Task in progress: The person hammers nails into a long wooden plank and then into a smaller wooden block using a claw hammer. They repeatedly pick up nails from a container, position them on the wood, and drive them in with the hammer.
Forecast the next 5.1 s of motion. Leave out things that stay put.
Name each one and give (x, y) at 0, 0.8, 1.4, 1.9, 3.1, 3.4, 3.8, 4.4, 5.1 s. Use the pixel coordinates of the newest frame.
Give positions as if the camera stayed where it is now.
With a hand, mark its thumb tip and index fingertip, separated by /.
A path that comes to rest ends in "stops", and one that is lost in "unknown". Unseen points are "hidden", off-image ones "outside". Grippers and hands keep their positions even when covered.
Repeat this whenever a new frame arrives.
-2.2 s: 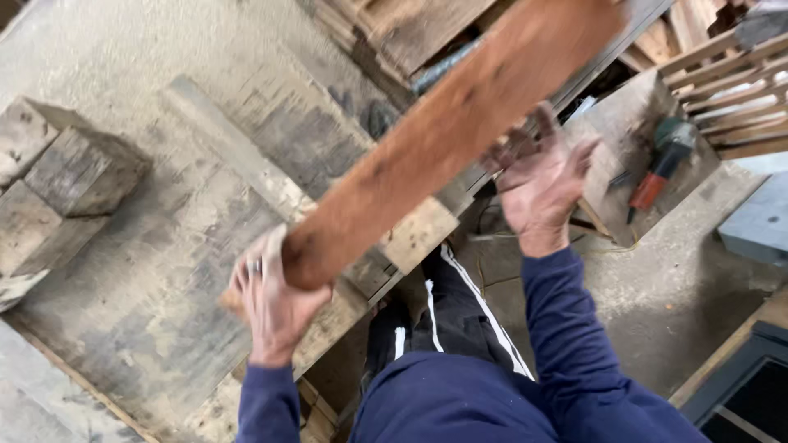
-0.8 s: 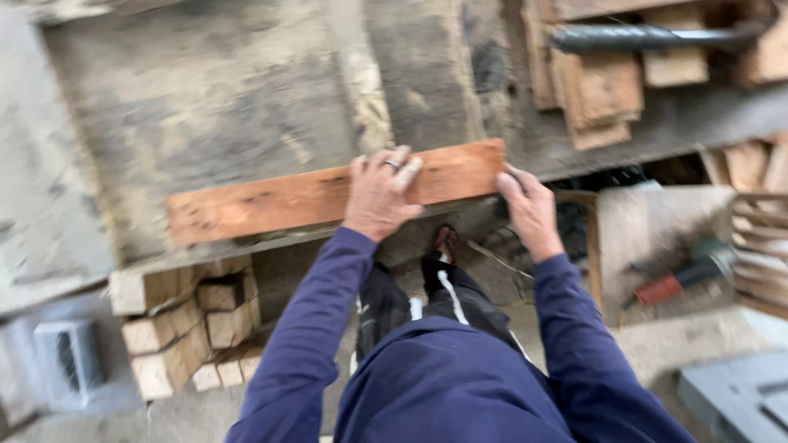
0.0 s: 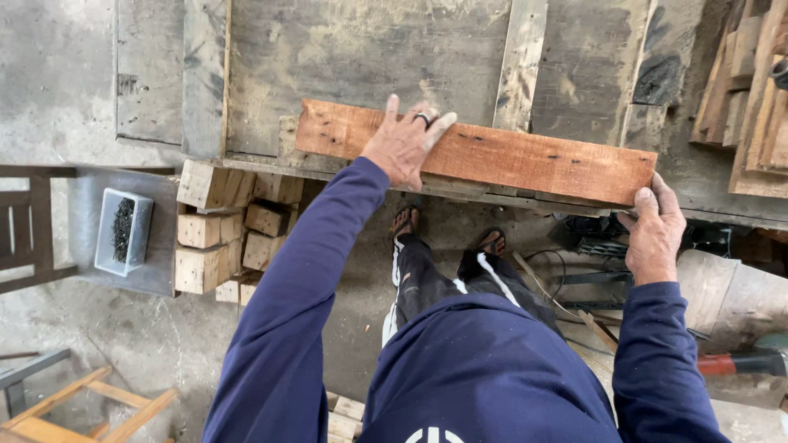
long reddish wooden plank: (474, 153) (461, 161) (448, 162) (447, 160) (449, 165) (450, 163) (445, 161) (456, 158) (449, 154)
left hand: (418, 189)/(447, 108) (410, 192)/(432, 123) (462, 209)/(478, 122) (589, 211)/(617, 165) (586, 207)/(615, 163) (584, 209)/(611, 163) (583, 211)/(607, 164) (539, 219)/(571, 140) (544, 209)/(572, 148)
right hand: (645, 191)/(648, 172) (635, 193)/(639, 177) (623, 198)/(631, 182) (587, 218)/(636, 169) (582, 214)/(623, 152) (585, 214)/(623, 151) (584, 210)/(621, 151) (641, 197)/(632, 195) (633, 193)/(637, 198)

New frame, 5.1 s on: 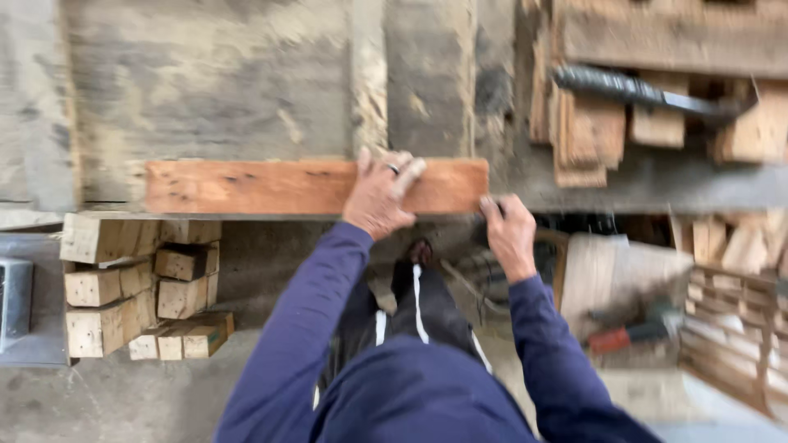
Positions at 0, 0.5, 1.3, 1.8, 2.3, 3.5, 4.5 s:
long reddish wooden plank: (316, 186) (329, 108) stops
left hand: (411, 226)/(420, 168) (427, 213)/(440, 169) (168, 318)/(165, 306) (80, 334)/(92, 331) (64, 322)/(76, 322) (45, 323)/(66, 316) (63, 316)/(68, 311)
right hand: (485, 201)/(491, 204) (508, 207)/(508, 214) (179, 307)/(181, 302) (58, 314)/(60, 310) (86, 314)/(69, 303) (62, 302)/(56, 299) (83, 294)/(80, 292)

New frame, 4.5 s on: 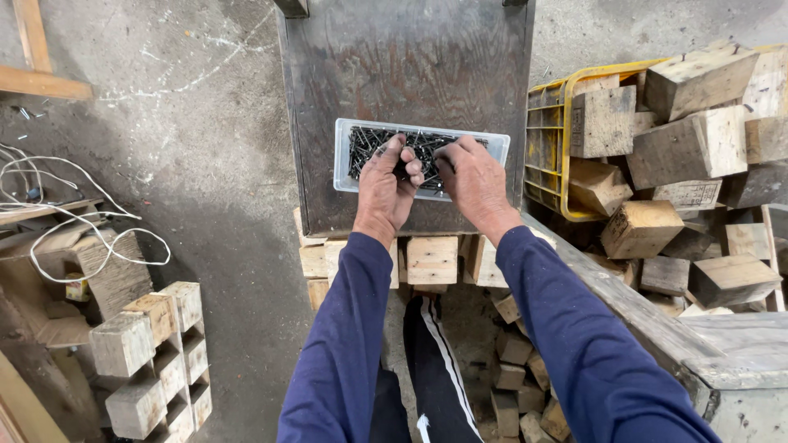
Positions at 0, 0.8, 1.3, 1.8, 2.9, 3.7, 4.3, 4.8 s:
handful of dark nails: (400, 166) (412, 159) (416, 194) (453, 223) outside outside outside outside
left hand: (393, 137)/(402, 139) (400, 125)/(416, 145) (393, 149)/(403, 155) (408, 183)/(442, 203) outside outside outside outside
right hand: (440, 165)/(442, 156) (467, 157)/(471, 141) (480, 139)/(482, 137) (486, 235)/(486, 231) outside outside outside outside

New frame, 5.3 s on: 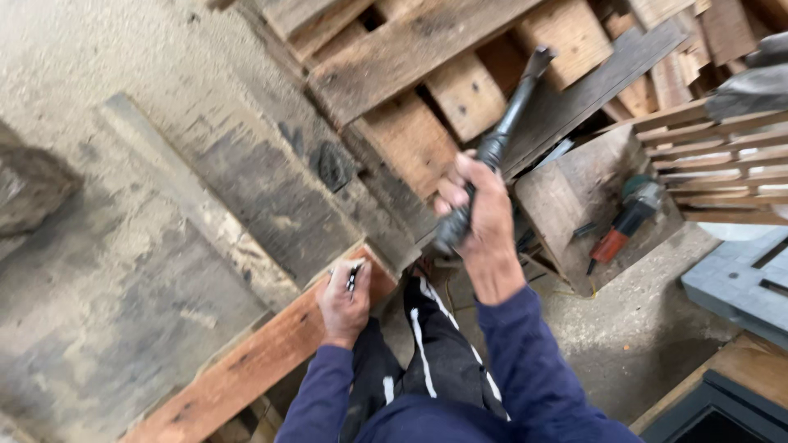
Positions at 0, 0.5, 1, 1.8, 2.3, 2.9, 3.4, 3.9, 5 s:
claw hammer with wrapped handle: (495, 145) (431, 360) (441, 338) (444, 326) (446, 311) (557, 323) (557, 399) (437, 312) (406, 328)
handful of dark nails: (353, 279) (337, 285) (349, 290) hidden hidden hidden hidden (308, 275) (299, 302)
single steel nail: hidden (346, 269) (363, 275) (366, 277) (374, 279) stops
single steel nail: hidden hidden hidden hidden hidden hidden hidden (328, 269) (313, 292)
left hand: (367, 265)/(362, 265) (355, 272)/(352, 274) (368, 283)/(365, 277) (372, 280)/(370, 275) (336, 267)/(329, 254) (319, 267)/(324, 267) (315, 264)/(316, 260) (318, 263)/(325, 262) (320, 295)/(314, 289)
right hand: (466, 158)/(472, 160) outside/(398, 410) (427, 385)/(427, 380) (419, 388)/(428, 385) (433, 359)/(440, 366) (464, 428)/(462, 398) outside/(463, 432) (415, 380)/(422, 382) (386, 398)/(393, 393)

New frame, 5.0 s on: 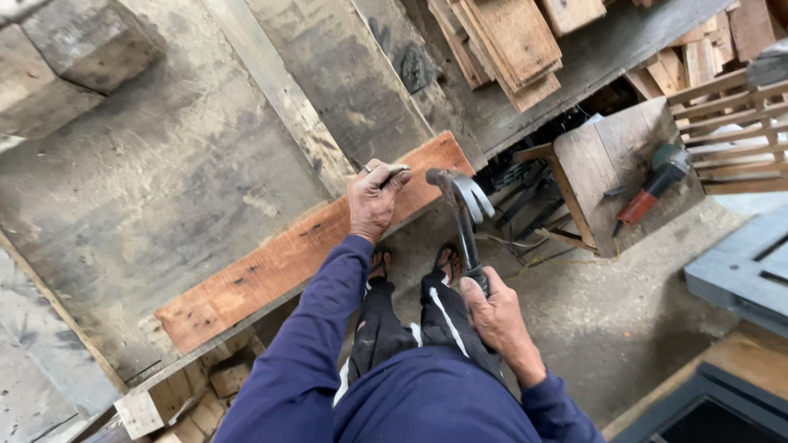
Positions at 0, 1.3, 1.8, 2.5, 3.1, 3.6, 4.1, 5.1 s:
claw hammer with wrapped handle: (468, 240) (657, 323) (681, 307) (461, 250) (329, 340) (232, 322) (225, 308) (271, 234)
handful of dark nails: (387, 180) hidden hidden hidden (151, 385) hidden hidden hidden
small weathered wooden block: (154, 336) (154, 336) (154, 336) (154, 336) (154, 336) (148, 338) (168, 325) hidden
left hand: (409, 175)/(404, 168) (359, 162)/(362, 162) (361, 158)/(363, 159) (345, 157)/(353, 156) (147, 362)/(145, 363) (166, 374)/(114, 311) (193, 355)/(163, 297) (191, 341)/(153, 289)
right hand: (464, 280)/(465, 284) (672, 378)/(589, 310) (698, 358)/(604, 283) (464, 284)/(470, 297) (361, 363)/(369, 344) (238, 370)/(248, 358) (227, 357)/(240, 349) (282, 286)/(300, 250)

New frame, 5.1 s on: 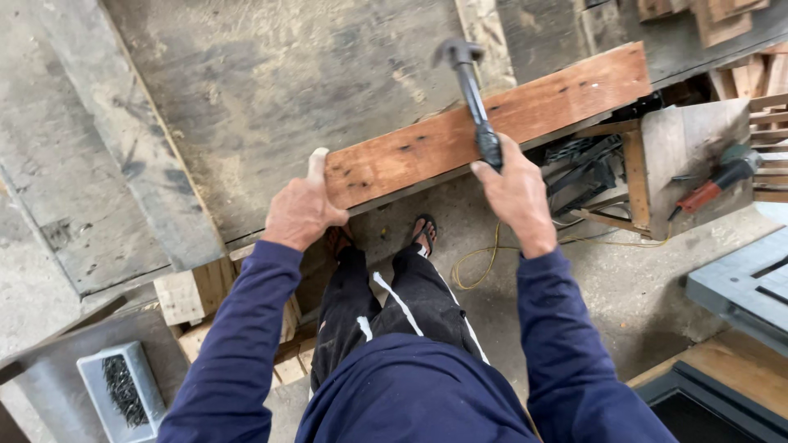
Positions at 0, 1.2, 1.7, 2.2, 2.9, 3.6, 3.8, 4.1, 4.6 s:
left hand: (343, 214)/(319, 150) (335, 202)/(329, 195) (360, 235)/(310, 154) (347, 225)/(313, 160) (333, 207)/(309, 180) (334, 205)/(310, 188) (332, 203)/(311, 190) (328, 202)/(309, 194) (322, 204)/(306, 193)
right hand: (476, 163)/(498, 132) (393, 201)/(409, 177) (390, 210)/(397, 180) (388, 208)/(395, 152) (388, 213)/(389, 158) (383, 209)/(379, 162) (382, 208)/(381, 170) (413, 248)/(415, 223) (481, 130)/(494, 107)

